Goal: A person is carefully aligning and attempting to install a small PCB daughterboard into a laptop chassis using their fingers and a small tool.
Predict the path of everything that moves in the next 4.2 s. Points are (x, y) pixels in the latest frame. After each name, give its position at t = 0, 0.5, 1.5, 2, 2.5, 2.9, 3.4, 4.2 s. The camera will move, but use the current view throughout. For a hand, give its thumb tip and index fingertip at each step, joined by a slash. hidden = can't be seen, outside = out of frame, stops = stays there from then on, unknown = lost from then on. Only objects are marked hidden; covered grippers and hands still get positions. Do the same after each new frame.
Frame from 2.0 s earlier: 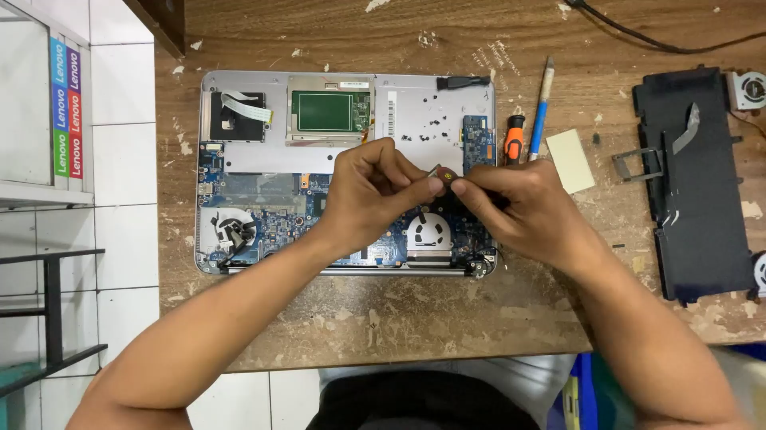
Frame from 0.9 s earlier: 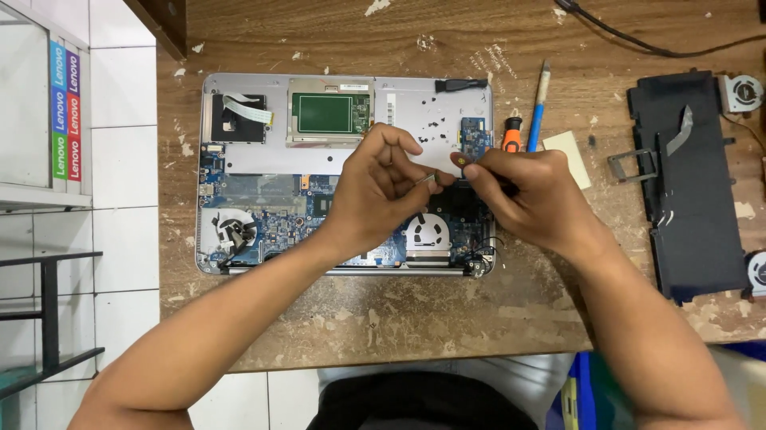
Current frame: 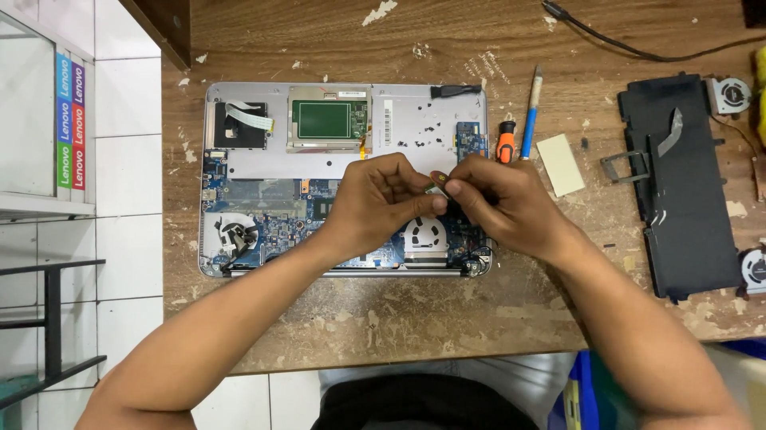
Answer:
small green circuit card with white label: (436, 191) (429, 173) (441, 192) (431, 176) stops
small yellow-handled brush: (443, 179) (449, 177) (454, 172) (447, 176) (457, 168) stops
left hand: (444, 203)/(433, 189) (441, 188)/(424, 173) (445, 204)/(439, 185) (436, 190)/(430, 172) (433, 182)/(427, 166) stops
right hand: (454, 180)/(448, 194) (457, 182)/(456, 194) (461, 173)/(460, 183) (452, 181)/(452, 189) (463, 173)/(460, 181) stops

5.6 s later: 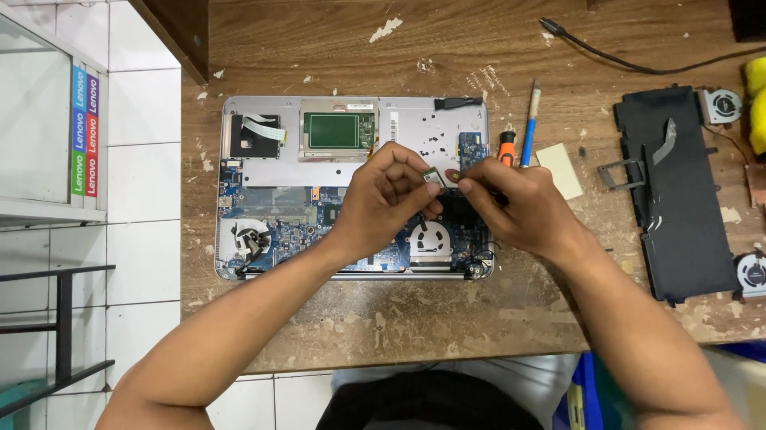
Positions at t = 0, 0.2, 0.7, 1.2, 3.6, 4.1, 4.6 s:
small green circuit card with white label: (433, 178) (434, 178) (433, 179) (433, 184) (447, 205) (446, 208) (448, 201)
small yellow-handled brush: (455, 176) (456, 177) (451, 184) (449, 184) (476, 194) (474, 195) (473, 187)
right hand: (465, 183)/(464, 187) (467, 182)/(463, 187) (459, 189)/(456, 191) (460, 185)/(453, 191) (459, 198)/(454, 201) stops

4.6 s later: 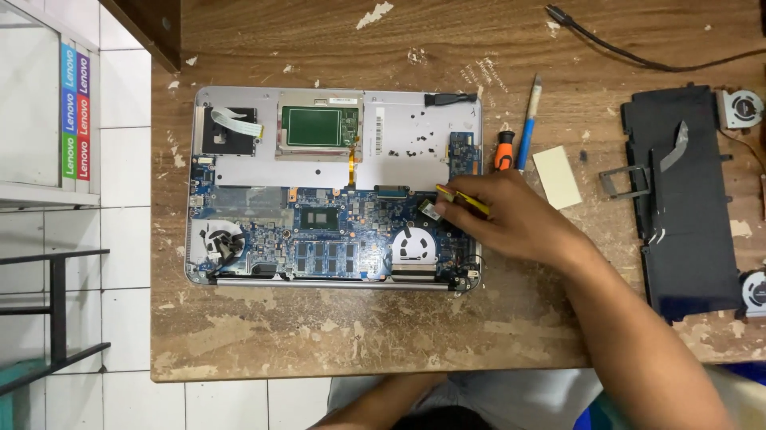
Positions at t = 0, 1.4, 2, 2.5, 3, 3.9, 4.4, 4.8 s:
small green circuit card with white label: (430, 210) (432, 184) (430, 197) (435, 192) (432, 188) (443, 196) (442, 199) (433, 182)
small yellow-handled brush: (457, 196) (471, 180) (445, 187) (455, 168) (455, 184) (457, 189) (448, 190) (466, 179)
left hand: (496, 419)/(496, 407) (427, 197)/(425, 194) (429, 202)/(426, 193) (430, 205)/(426, 197) (431, 198)/(429, 187) (441, 202)/(445, 201) (439, 202)/(440, 210) (428, 187)/(434, 189)
right hand: (444, 205)/(440, 210) (453, 186)/(442, 186) (454, 184)/(438, 183) (464, 174)/(452, 179) (454, 188)/(457, 183) (461, 198)/(472, 204) (450, 193)/(461, 203) (470, 189)/(480, 198)

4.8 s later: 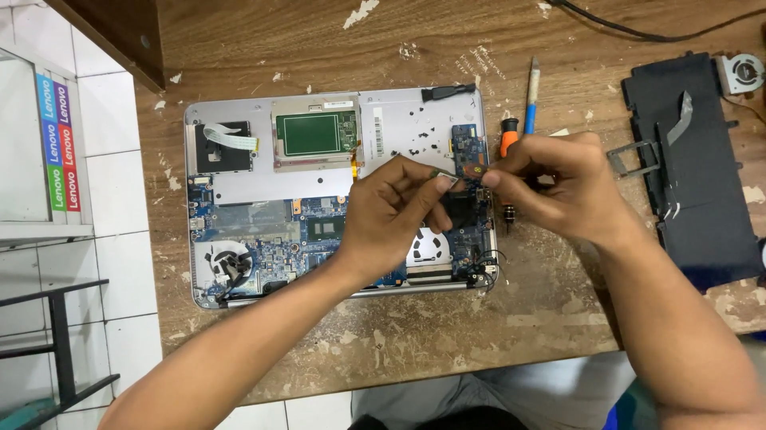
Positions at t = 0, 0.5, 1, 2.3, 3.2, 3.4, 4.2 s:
small yellow-handled brush: (480, 171) (464, 189) (470, 182) (472, 183) (474, 170) (474, 170) (464, 189)
left hand: (443, 182)/(448, 185) (461, 206)/(463, 203) (453, 196)/(456, 184) (444, 190)/(449, 186) (442, 197)/(454, 188) (438, 189)/(450, 194) (454, 193)/(462, 207)
right hand: (485, 180)/(495, 189) (470, 190)/(487, 204) (479, 190)/(495, 198) (484, 190)/(493, 201) (483, 169)/(490, 182) (482, 169)/(491, 180) (471, 194)/(490, 207)

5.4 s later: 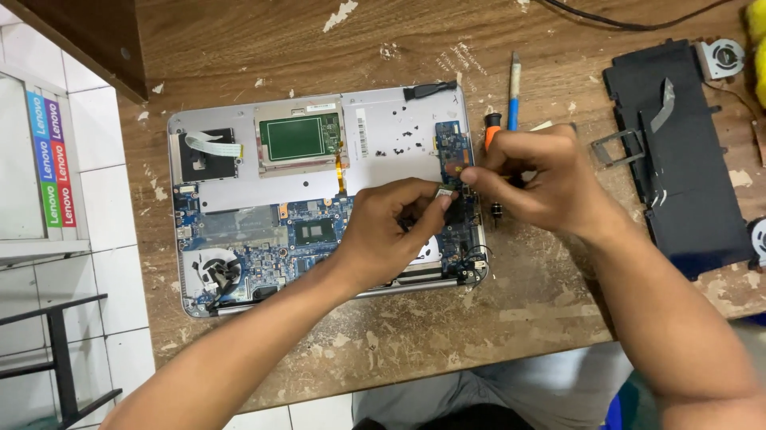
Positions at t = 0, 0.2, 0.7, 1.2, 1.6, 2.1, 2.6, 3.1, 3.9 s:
small green circuit card with white label: (444, 193) (438, 191) (427, 165) (427, 215) (436, 261) (435, 239) (434, 217) (448, 205) (448, 204)
small yellow-handled brush: (461, 170) (447, 183) (451, 163) (452, 153) (454, 156) (455, 151) (476, 149) (485, 196) (465, 189)
opened silver laptop with blue motherboard: (327, 196) (327, 196) (307, 163) (298, 149) (301, 146) (303, 137) (306, 120) stops
left hand: (441, 199)/(450, 204) (439, 195)/(450, 201) (426, 163)/(435, 163) (429, 215)/(439, 227) (448, 259)/(469, 269) (459, 259)/(462, 253) (448, 218)/(440, 229) (437, 205)/(454, 214) (443, 206)/(454, 210)
right hand: (461, 175)/(488, 192) (452, 187)/(479, 200) (451, 169)/(474, 182) (459, 163)/(472, 168) (461, 159)/(468, 170) (460, 155)/(468, 166) (478, 158)/(486, 169) (459, 209)/(467, 210) (465, 188)/(478, 194)

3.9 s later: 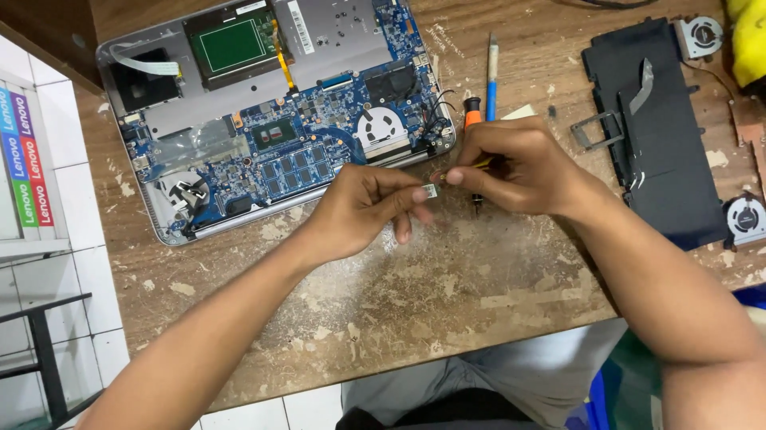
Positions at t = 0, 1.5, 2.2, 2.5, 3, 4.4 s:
small green circuit card with white label: (429, 191) (416, 197) (435, 221) (411, 183) (424, 206) (428, 202)
small yellow-handled brush: (445, 176) (444, 186) (435, 205) (440, 185) (432, 195) (438, 193)
left hand: (423, 193)/(434, 198) (426, 208)/(421, 202) (438, 237)/(421, 214) (427, 197)/(409, 184) (440, 222)/(418, 207) (438, 210)/(435, 220)
right hand: (445, 175)/(458, 181) (447, 187)/(446, 186) (439, 203)/(444, 204) (443, 191)/(454, 196) (435, 202)/(446, 206) (439, 201)/(456, 200)

